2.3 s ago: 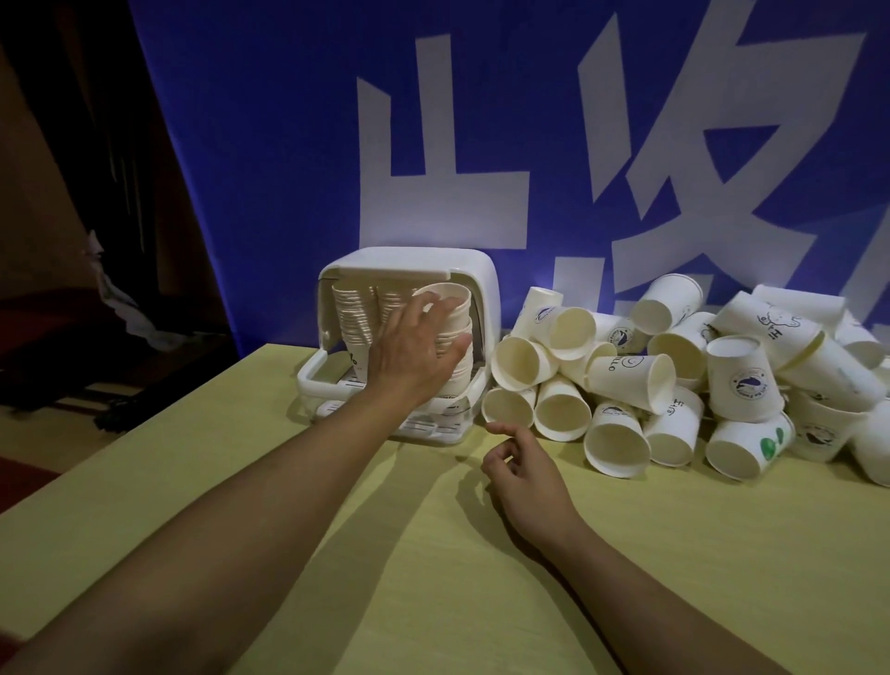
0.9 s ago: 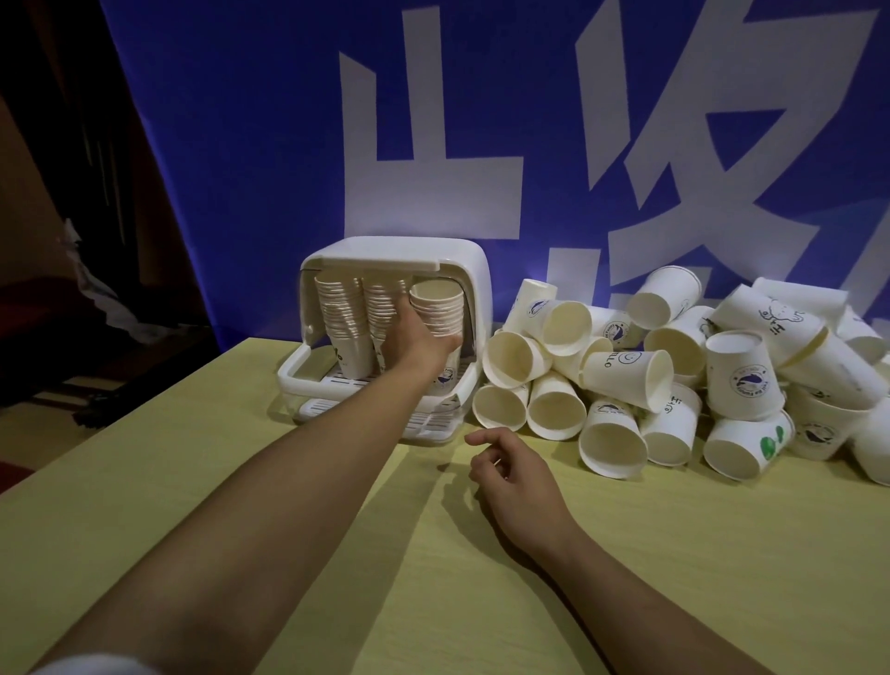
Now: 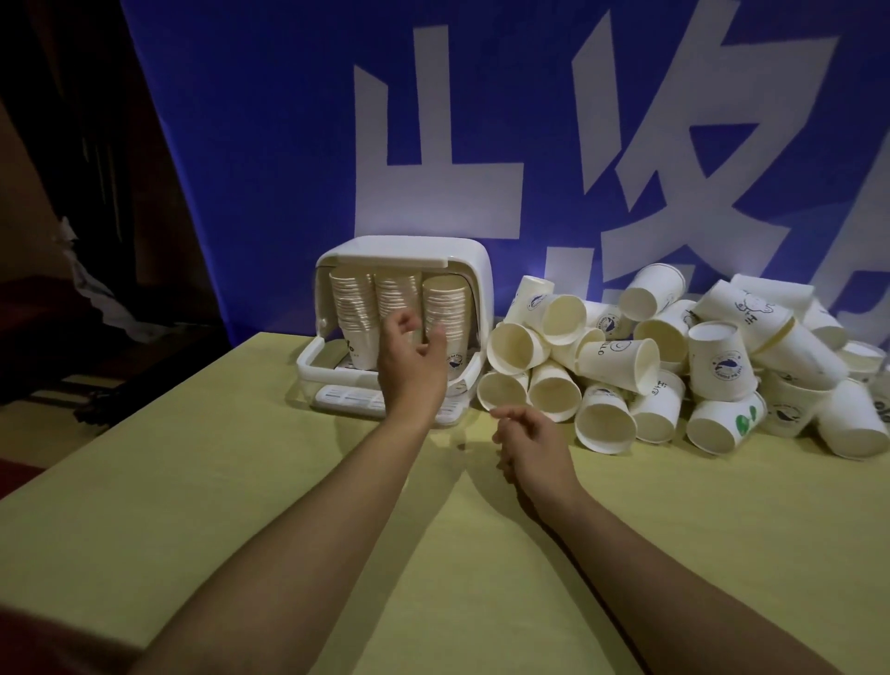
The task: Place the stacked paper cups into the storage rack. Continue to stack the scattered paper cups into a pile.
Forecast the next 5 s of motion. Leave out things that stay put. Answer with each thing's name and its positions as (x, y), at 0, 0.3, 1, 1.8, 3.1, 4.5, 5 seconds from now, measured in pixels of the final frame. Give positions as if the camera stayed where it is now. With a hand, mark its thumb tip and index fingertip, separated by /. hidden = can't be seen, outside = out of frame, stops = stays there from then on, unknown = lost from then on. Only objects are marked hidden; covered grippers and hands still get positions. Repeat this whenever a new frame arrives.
paper cup with blue whale logo: (605, 419) (605, 419) (607, 413) (564, 436) (547, 427) (591, 454) (604, 467)
paper cup with hello smiley: (620, 363) (620, 363) (620, 363) (620, 363) (620, 363) (605, 424) (616, 435)
left hand: (438, 321)/(416, 308) (567, 404)/(570, 397) (584, 468)/(595, 453) (566, 441)/(550, 393) (570, 442)/(523, 370) (611, 483)/(580, 398) (629, 498)/(600, 408)
right hand: (505, 427)/(491, 419) (636, 392)/(619, 381) (608, 425)/(627, 439) (584, 452)/(604, 391) (586, 414)/(635, 365) (696, 365)/(724, 333) (680, 364)/(728, 310)

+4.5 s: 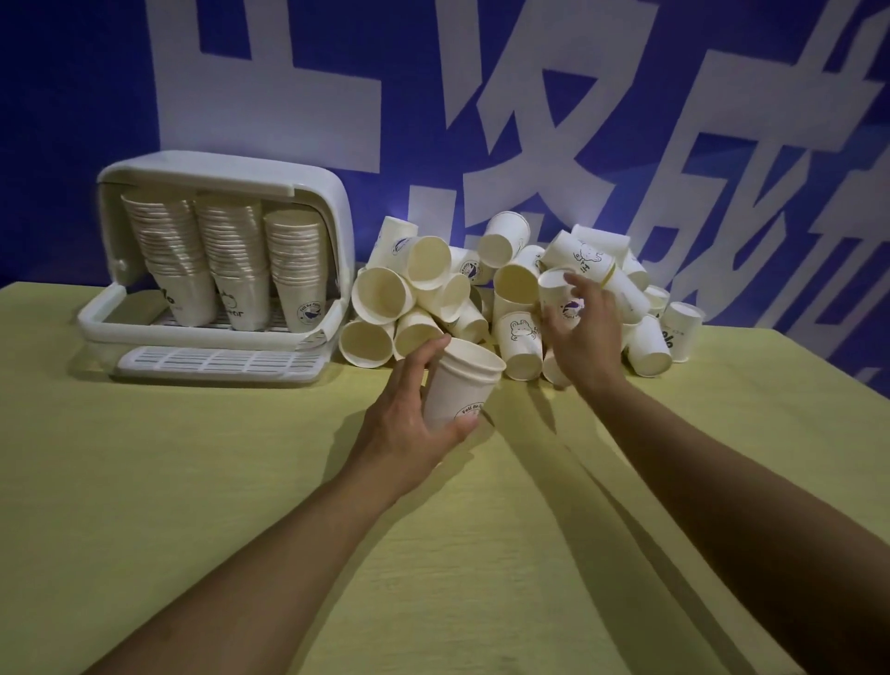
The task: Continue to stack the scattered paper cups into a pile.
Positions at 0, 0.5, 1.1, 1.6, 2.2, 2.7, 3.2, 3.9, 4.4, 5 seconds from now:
paper cup with blue whale logo: (458, 391) (471, 402) (484, 428) (482, 427) (493, 445) (500, 449) (522, 485) (518, 480) (500, 452) (507, 465)
paper cup with hello smiley: (473, 358) (481, 367) (494, 389) hidden hidden hidden hidden hidden hidden hidden
paper cup with blue whale logo: (562, 299) (551, 294) (499, 335) (493, 373) hidden hidden hidden hidden hidden hidden
paper cup with blue whale logo: hidden hidden (637, 387) (637, 387) (724, 445) (788, 487) (662, 395) (566, 376) (526, 375) (543, 394)
paper cup with rabbit drawing: (580, 259) (580, 259) (580, 259) (580, 259) (580, 259) (580, 259) (580, 259) (580, 259) (580, 259) (585, 380)
left hand: (476, 417)/(447, 337) (492, 428)/(466, 345) (508, 444)/(465, 335) (504, 447)/(473, 360) (514, 461)/(491, 362) (516, 470)/(502, 370) (528, 509)/(531, 396) (537, 497)/(514, 362) (519, 467)/(487, 352) (525, 483)/(502, 359)
right hand: (546, 303)/(567, 273) (532, 302)/(571, 252) (517, 330)/(528, 336) (525, 383)/(524, 370) (752, 466)/(790, 434) (763, 492)/(801, 468) (631, 379)/(676, 313) (571, 375)/(604, 342) (571, 389)/(559, 350) (585, 386)/(632, 313)

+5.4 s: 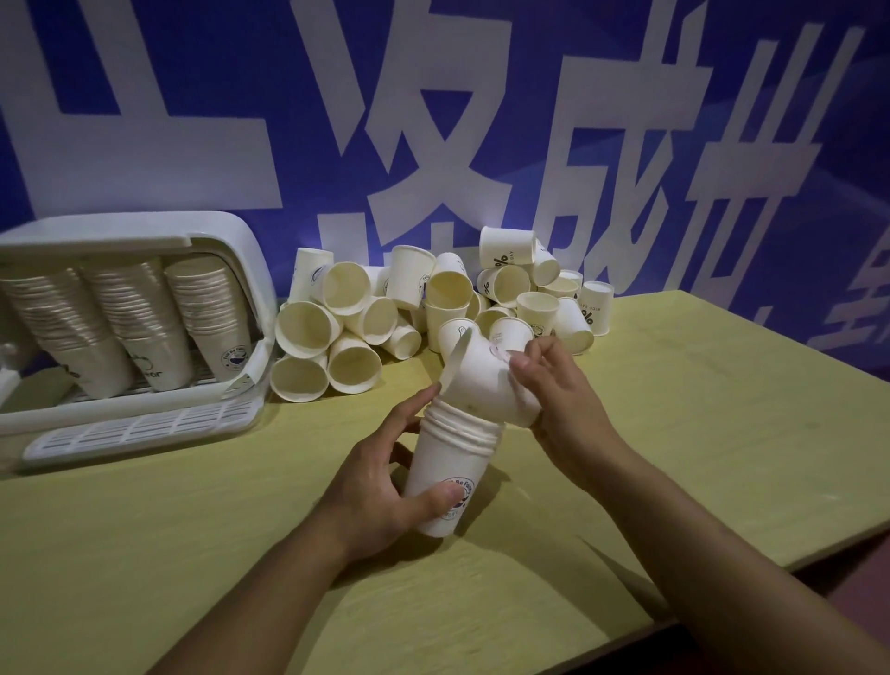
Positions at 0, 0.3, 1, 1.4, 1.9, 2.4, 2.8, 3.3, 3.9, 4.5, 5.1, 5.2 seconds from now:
paper cup with blue whale logo: (445, 484) (441, 488) (441, 473) (416, 454) (409, 444) (407, 444) (407, 445) (410, 451) (394, 443) (397, 448) (409, 459) (413, 462)
paper cup with rabbit drawing: (489, 379) (490, 389) (449, 375) (416, 378) (410, 372) (409, 371) hidden hidden hidden hidden hidden hidden
paper cup with rabbit drawing: (456, 337) (456, 337) (456, 337) (456, 337) (458, 339) (428, 346) (434, 361) (451, 349) (378, 370) (391, 375) hidden hidden
paper cup with green leaves: (510, 335) (510, 335) (510, 335) (510, 335) (510, 335) (510, 335) (510, 335) (510, 335) (510, 335) (481, 336) (469, 332) (442, 333)
left hand: (463, 498)/(440, 383) (461, 501)/(440, 388) (464, 484)/(397, 357) (442, 462)/(389, 366) (434, 450)/(381, 357) (432, 447)/(376, 356) (430, 448)/(378, 356) (432, 454)/(382, 356) (422, 444)/(341, 346) (425, 446)/(371, 359) (430, 454)/(389, 361) (431, 454)/(395, 364)
right hand: (503, 363)/(520, 370) (487, 389)/(486, 325) (457, 397)/(475, 337) (472, 337)/(463, 344) (457, 363)/(460, 344) (432, 367)/(437, 364) (420, 387)/(440, 320) (440, 372)/(459, 309) (420, 363)/(406, 351) (467, 369)/(480, 356) (476, 346)/(497, 325) (457, 352)/(467, 327)

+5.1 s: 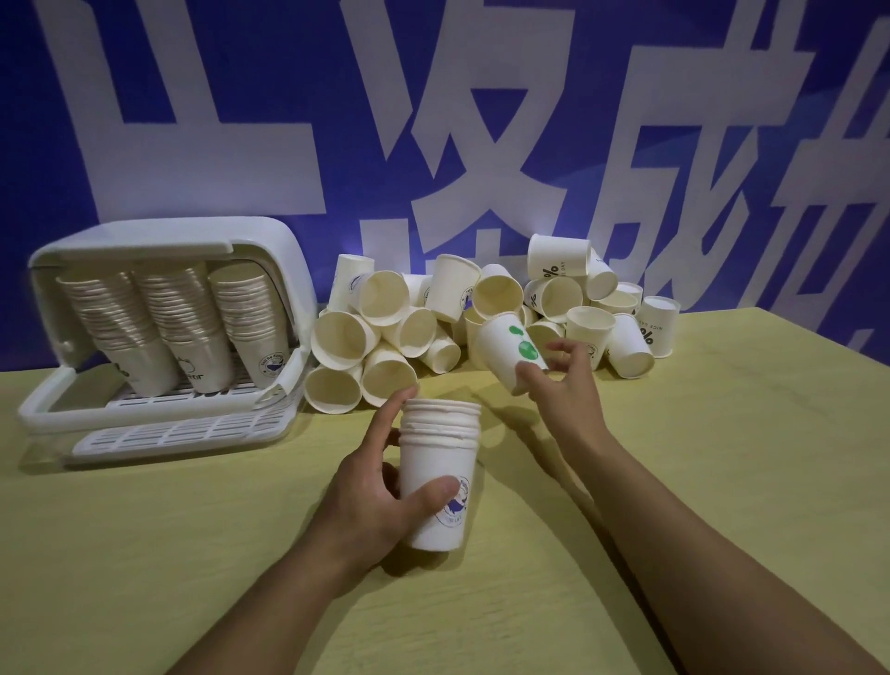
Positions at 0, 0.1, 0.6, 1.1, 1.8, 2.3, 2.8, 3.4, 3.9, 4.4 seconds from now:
paper cup with blue whale logo: (437, 495) (442, 500) (426, 495) (421, 474) (437, 489) (469, 492) (546, 447) (511, 427) (511, 426) (532, 461)
paper cup with green leaves: (512, 352) (480, 354) (451, 376) (416, 390) (425, 403) hidden hidden hidden hidden hidden
paper cup with blue whale logo: (588, 334) (588, 334) (588, 334) (588, 334) (590, 333) (592, 343) (579, 340) (512, 344) hidden hidden
white paper cup with small logo: (629, 345) (629, 345) (629, 345) (629, 345) (629, 345) (629, 345) (629, 345) (615, 339) (613, 351) (608, 346)
left hand: (460, 492)/(421, 383) (461, 494)/(427, 386) (458, 491)/(418, 379) (450, 466)/(392, 367) (470, 487)/(413, 375) (500, 486)/(447, 376) (580, 442)/(512, 330) (536, 416)/(477, 334) (533, 414)/(477, 333) (552, 448)/(523, 356)
right hand: (518, 367)/(543, 344) (497, 374)/(509, 346) (481, 371)/(471, 334) (522, 348)/(538, 318) (575, 326)/(623, 304) (593, 326)/(626, 298) (560, 348)/(584, 306) (605, 360)/(633, 334) (604, 374)/(637, 353) (585, 367)/(647, 308)

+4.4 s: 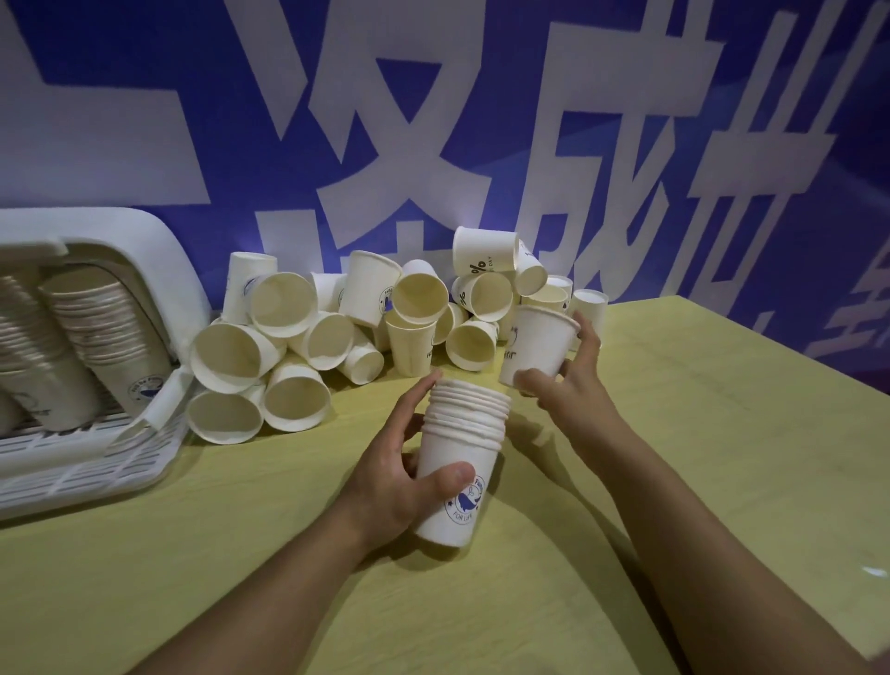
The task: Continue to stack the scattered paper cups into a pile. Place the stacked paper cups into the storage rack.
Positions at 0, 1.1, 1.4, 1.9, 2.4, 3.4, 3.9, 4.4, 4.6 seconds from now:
paper cup with blue whale logo: (453, 491) (443, 469) (414, 453) (375, 471) outside outside outside outside outside
white paper cup with small logo: (537, 348) (437, 373) (400, 362) hidden hidden hidden hidden hidden hidden
left hand: (475, 476)/(443, 368) (460, 454)/(414, 361) (441, 424)/(370, 349) (386, 424)/(305, 366) outside outside outside (188, 438)/(172, 424) (208, 479)/(206, 455)
right hand: (513, 372)/(575, 306) (469, 379)/(452, 345) (474, 384)/(467, 343) (439, 418)/(427, 395) (174, 496)/(150, 482) (169, 512)/(145, 509) (170, 515)/(144, 510) (257, 439)/(241, 429) (289, 408)/(289, 381)

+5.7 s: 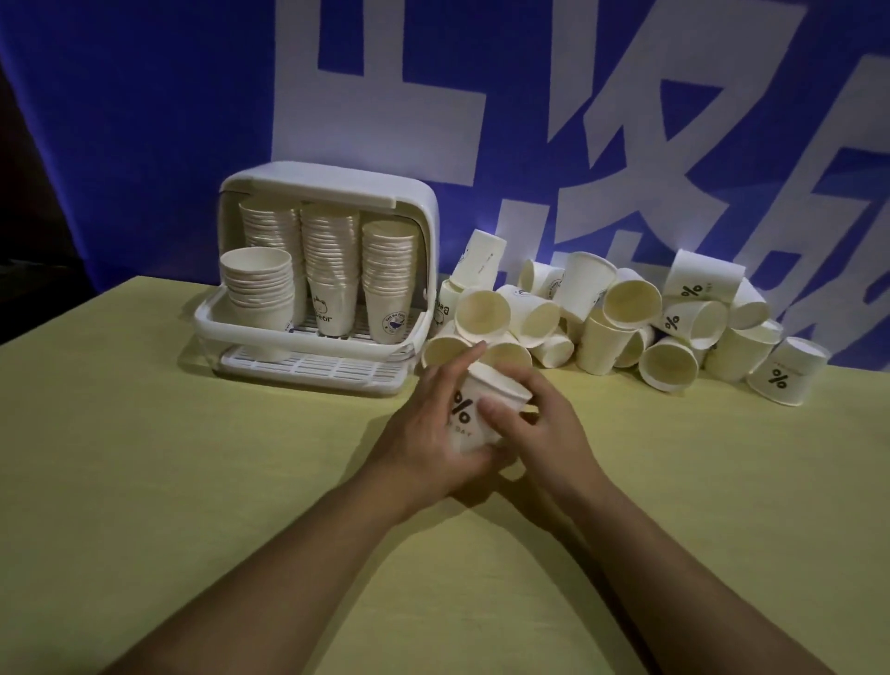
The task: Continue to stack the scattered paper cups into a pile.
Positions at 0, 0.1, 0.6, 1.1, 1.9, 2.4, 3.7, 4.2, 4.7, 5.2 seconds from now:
paper cup with percent sign: (484, 406) (479, 412) (441, 380) (435, 377) (466, 406) (457, 405) (467, 413) (460, 402) (458, 395) (466, 402)
paper cup with blue whale logo: (483, 315) (483, 315) (483, 315) (471, 311) (502, 358) (472, 370) hidden hidden hidden hidden
paper cup with hello smiley: (530, 316) (530, 316) (530, 316) (530, 316) (530, 316) (530, 316) (508, 363) (478, 363) (476, 367) (485, 372)
white paper cup with small print: (506, 356) (506, 356) (506, 356) (506, 356) (506, 356) (506, 356) (506, 356) (506, 356) (510, 333) (549, 404)
left hand: (512, 444)/(483, 343) (513, 444)/(485, 352) (478, 403)/(428, 334) (466, 398)/(415, 330) (497, 441)/(454, 322) (489, 439)/(466, 342) (492, 446)/(471, 334) (485, 436)/(462, 340) (482, 429)/(450, 331) (496, 443)/(463, 339)
right hand: (482, 402)/(495, 365) (484, 409)/(488, 374) (490, 354)/(508, 305) (449, 320)/(488, 282) (506, 333)/(505, 288) (468, 355)/(442, 345) (498, 345)/(500, 307) (478, 342)/(462, 325) (528, 333)/(531, 324) (553, 403)/(559, 374)

